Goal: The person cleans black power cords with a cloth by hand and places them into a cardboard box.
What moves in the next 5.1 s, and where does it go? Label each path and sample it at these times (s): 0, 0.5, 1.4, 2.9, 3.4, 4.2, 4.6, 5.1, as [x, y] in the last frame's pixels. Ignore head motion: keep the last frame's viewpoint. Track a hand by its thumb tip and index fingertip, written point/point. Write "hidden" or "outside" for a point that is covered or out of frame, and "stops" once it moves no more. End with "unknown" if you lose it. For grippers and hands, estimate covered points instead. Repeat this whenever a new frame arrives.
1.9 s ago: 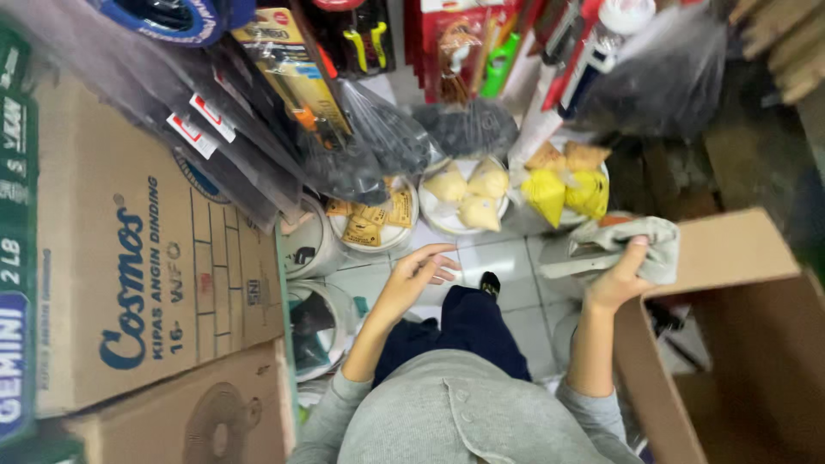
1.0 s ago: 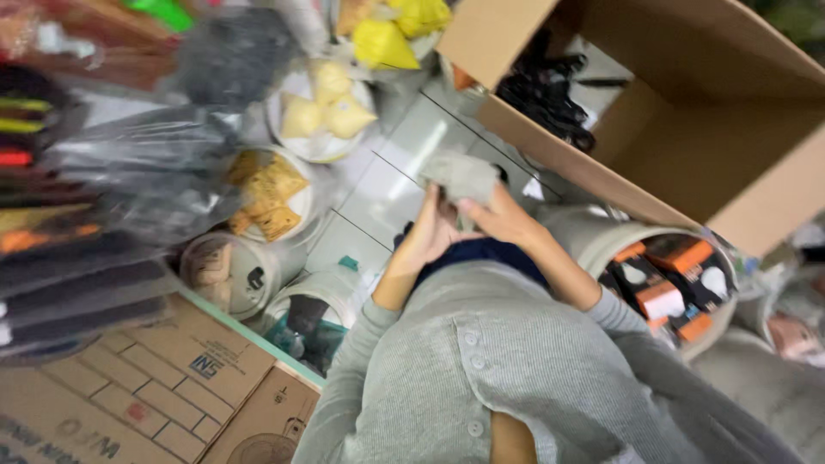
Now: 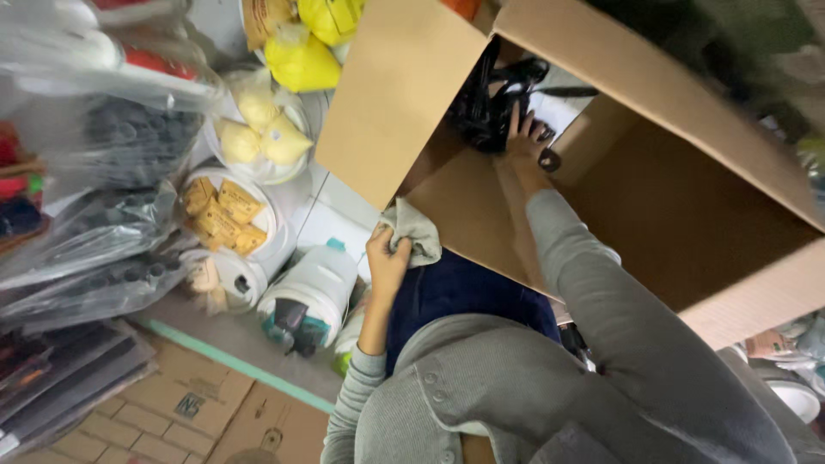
grey cleaning cloth: [415, 232] [419, 231] [451, 205] [452, 198] [447, 207] [438, 240] [429, 240] [427, 239]
coiled black power cord: hidden hidden [521, 214] [418, 181] [429, 180] [414, 209] [401, 210] [401, 211]
bunch of black power cords: hidden [509, 109] [546, 203] [519, 212] [534, 198] [526, 156] [527, 150] [502, 150]
left hand: [405, 239]/[397, 241] [409, 238]/[413, 224] [438, 220]/[447, 209] [448, 223]/[430, 203] [452, 226]/[440, 211] [442, 263]/[420, 237] [428, 257]/[413, 237] [426, 257]/[410, 236]
right hand: [496, 149]/[515, 94] [500, 148]/[521, 104] [567, 176]/[514, 154] [523, 201]/[516, 183] [501, 236]/[526, 185] [508, 164]/[515, 149] [508, 156]/[524, 135] [522, 140]/[531, 116]

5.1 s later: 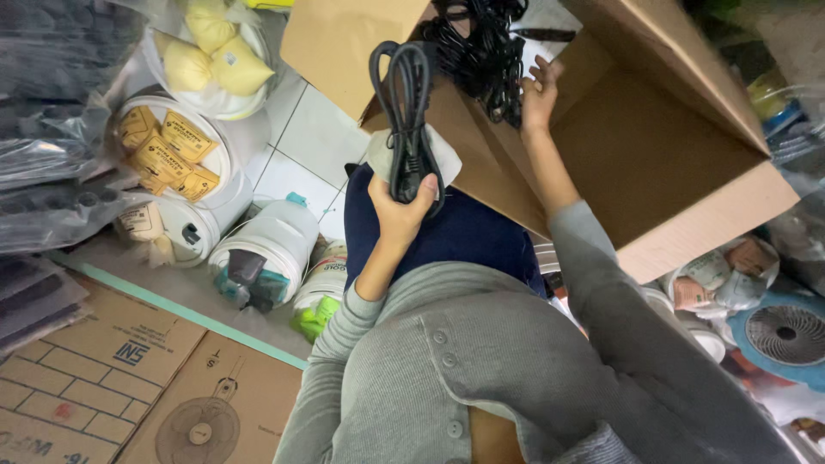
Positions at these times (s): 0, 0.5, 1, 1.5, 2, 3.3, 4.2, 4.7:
grey cleaning cloth: [433, 157] [402, 171] [345, 208] [371, 263] [333, 263] [277, 178] [270, 179] [259, 280]
coiled black power cord: [407, 122] [444, 151] [388, 210] [322, 251] [310, 262] [297, 329] [267, 279] [198, 316]
left hand: [432, 176]/[414, 153] [452, 214]/[432, 174] [360, 238]/[357, 191] [359, 280]/[346, 251] [339, 296]/[316, 249] [282, 348]/[330, 321] [310, 317]/[312, 272] [246, 350]/[203, 303]
right hand: [526, 69]/[537, 44] [422, 166]/[484, 85] [356, 212]/[385, 134] [315, 254]/[288, 192] [296, 243]/[297, 236] [212, 125]/[216, 99] [256, 102]/[199, 95] [264, 297]/[233, 268]

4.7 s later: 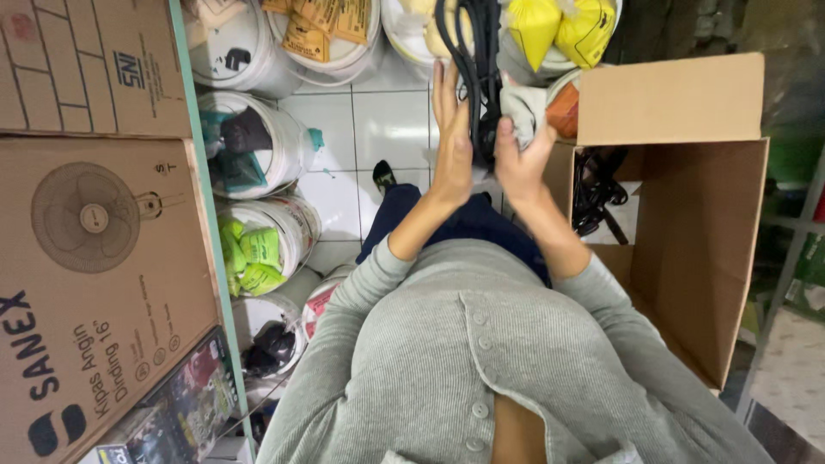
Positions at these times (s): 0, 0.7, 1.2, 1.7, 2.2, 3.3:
grey cleaning cloth: [522, 110] [636, 70] [591, 95] [576, 78] [527, 103] [467, 151]
coiled black power cord: [474, 77] [508, 149] [511, 90] [514, 103] [499, 87] [374, 97]
left hand: [463, 132]/[473, 76] [467, 169]/[467, 131] [488, 146]/[479, 130] [497, 160]/[497, 153] [480, 155]/[471, 123] [312, 70]/[324, 52]
right hand: [506, 122]/[519, 85] [609, 76]/[619, 70] [666, 88]/[628, 38] [590, 30]/[582, 21] [475, 115]/[468, 121] [456, 183]/[458, 163]

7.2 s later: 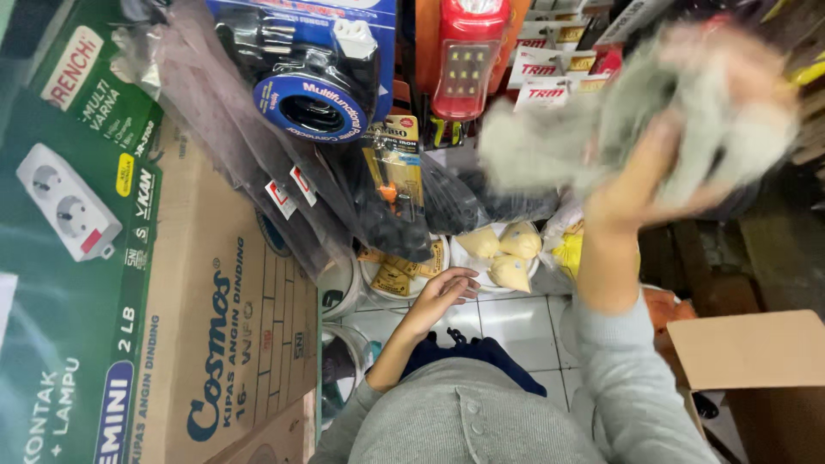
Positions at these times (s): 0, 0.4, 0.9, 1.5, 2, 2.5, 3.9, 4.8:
grey cleaning cloth: hidden [469, 327] [498, 380] [610, 395] [607, 381] [610, 379] [620, 381] [613, 341]
coiled black power cord: hidden hidden hidden hidden hidden hidden [682, 427] [620, 371]
left hand: [465, 281]/[477, 276] [453, 300]/[479, 306] [498, 364]/[506, 352] [603, 391]/[604, 375] [601, 383]/[603, 370] [606, 377]/[606, 365] [609, 362]/[614, 370] [620, 360]/[618, 363]

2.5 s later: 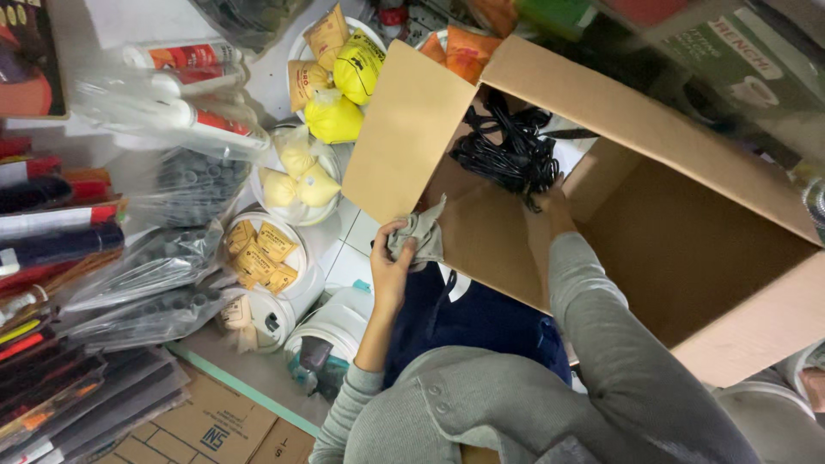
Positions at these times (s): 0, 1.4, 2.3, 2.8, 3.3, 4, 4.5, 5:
grey cleaning cloth: [420, 236] [417, 247] [333, 283] [268, 310] [311, 288] [356, 238] [273, 354] [312, 249]
coiled black power cord: hidden [509, 218] [335, 356] [294, 339] [308, 366] [319, 385] [359, 337] [339, 347]
left hand: [414, 241]/[406, 226] [391, 243]/[405, 242] [318, 355]/[341, 326] [248, 355]/[244, 316] [249, 357]/[283, 328] [276, 369]/[292, 346] [300, 312]/[296, 290] [284, 326]/[293, 306]
right hand: [516, 182]/[571, 152] [530, 178]/[520, 189] [320, 346]/[315, 305] [342, 335]/[361, 307] [324, 300]/[314, 285] [364, 238]/[356, 215] [306, 350]/[264, 347] [322, 253]/[321, 231]

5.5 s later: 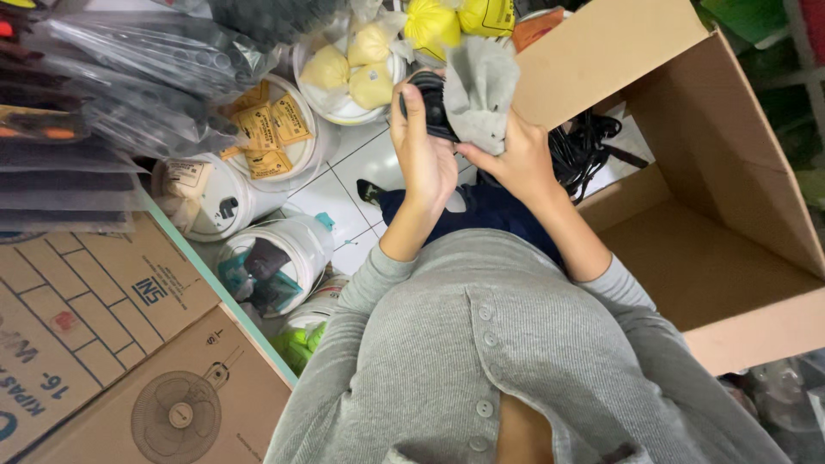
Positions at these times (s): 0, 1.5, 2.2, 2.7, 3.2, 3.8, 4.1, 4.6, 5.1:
grey cleaning cloth: [482, 90] [505, 113] [541, 107] [583, 105] [526, 100] [559, 60] [629, 19] [560, 86] outside
coiled black power cord: [432, 106] [432, 167] [460, 72] [436, 78] [513, 102] [514, 135] [521, 139] [509, 155] [498, 150]
left hand: [405, 89]/[428, 76] [353, 109]/[379, 145] [492, 114]/[485, 84] [452, 109]/[454, 82] [517, 158]/[508, 113] [515, 174]/[522, 140] [508, 186]/[516, 152] [504, 196]/[514, 174] [490, 196]/[503, 165]
right hand: [463, 144]/[482, 108] [523, 133]/[472, 125] [516, 131]/[510, 102] [576, 102]/[570, 91] [509, 77]/[541, 21] [588, 33]/[561, 24] outside [565, 45]/[531, 82] outside

